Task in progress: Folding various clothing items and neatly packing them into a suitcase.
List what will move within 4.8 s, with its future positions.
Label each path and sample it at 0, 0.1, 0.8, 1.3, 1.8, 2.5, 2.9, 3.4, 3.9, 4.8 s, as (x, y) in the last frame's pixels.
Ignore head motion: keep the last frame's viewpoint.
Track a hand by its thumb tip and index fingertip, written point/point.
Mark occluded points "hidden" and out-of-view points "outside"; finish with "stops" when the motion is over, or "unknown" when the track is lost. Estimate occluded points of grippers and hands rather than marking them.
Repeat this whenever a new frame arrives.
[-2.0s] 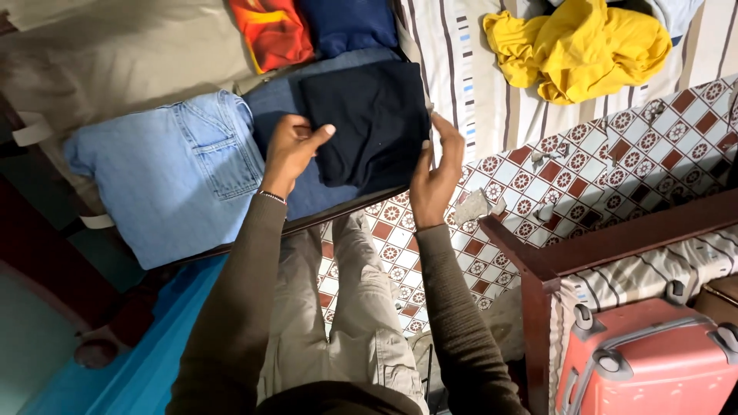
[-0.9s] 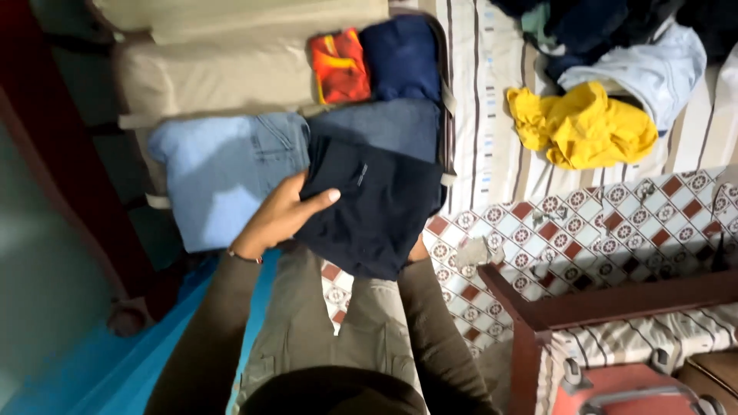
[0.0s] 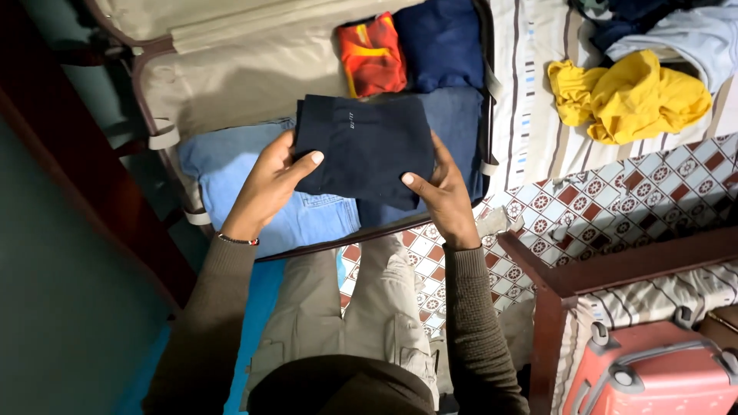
black folded garment: (363, 150) (374, 147) (401, 150) (393, 155) (402, 155) (430, 129) (449, 133) (433, 167) (415, 174) (394, 157)
left hand: (319, 156)/(324, 132) (329, 155)/(330, 130) (373, 154)/(369, 123) (369, 165)/(368, 158) (378, 163)/(376, 134) (471, 224)/(488, 188) (419, 207)/(429, 180) (443, 165)/(397, 106) (395, 161)/(400, 142) (381, 169)/(396, 155)
right hand: (403, 178)/(415, 132) (408, 179)/(435, 125) (440, 176)/(431, 159) (425, 184)/(419, 180) (444, 163)/(429, 155) (454, 153)/(451, 135) (462, 164)/(457, 145) (502, 173)/(455, 149) (447, 159)/(432, 142) (410, 181)/(436, 138)

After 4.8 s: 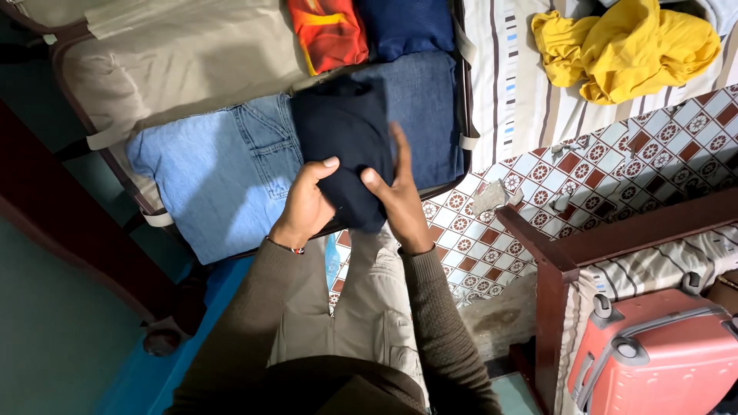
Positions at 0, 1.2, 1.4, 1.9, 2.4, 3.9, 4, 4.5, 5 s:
black folded garment: (346, 148) (354, 161) (374, 150) (378, 147) (387, 187) (374, 176) (377, 174) (355, 204) (352, 190)
left hand: (332, 162)/(352, 144) (303, 134)/(351, 124) (329, 150)/(320, 112) (330, 181)/(337, 118) (341, 193)/(340, 168) (373, 181)/(372, 144) (368, 179)/(367, 142) (336, 190)/(343, 187) (339, 212)/(350, 153)
right hand: (360, 175)/(392, 123) (385, 185)/(390, 164) (400, 167)/(427, 127) (405, 195)/(426, 121) (425, 196)/(425, 166) (388, 187)/(389, 151) (374, 195)/(383, 153) (385, 199)/(399, 201) (419, 155)/(369, 134)

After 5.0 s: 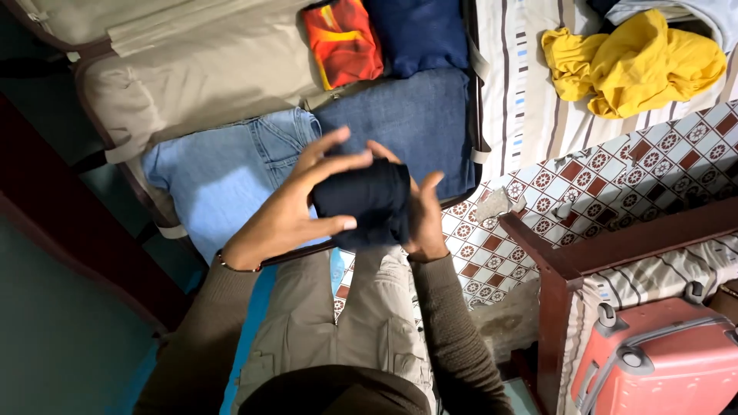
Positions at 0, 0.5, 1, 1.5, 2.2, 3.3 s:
black folded garment: (364, 204) (345, 90) (341, 24) (324, 37) (322, 40) (351, 59)
left hand: (352, 226)/(363, 168) (337, 110)/(326, 85) (339, 45)/(309, 41) (329, 52)/(290, 31) (328, 63)/(303, 41) (354, 87)/(354, 50)
right hand: (433, 170)/(380, 146) (350, 107)/(360, 76) (351, 85)/(354, 34) (328, 81)/(349, 34) (344, 107)/(338, 54) (382, 107)/(374, 76)

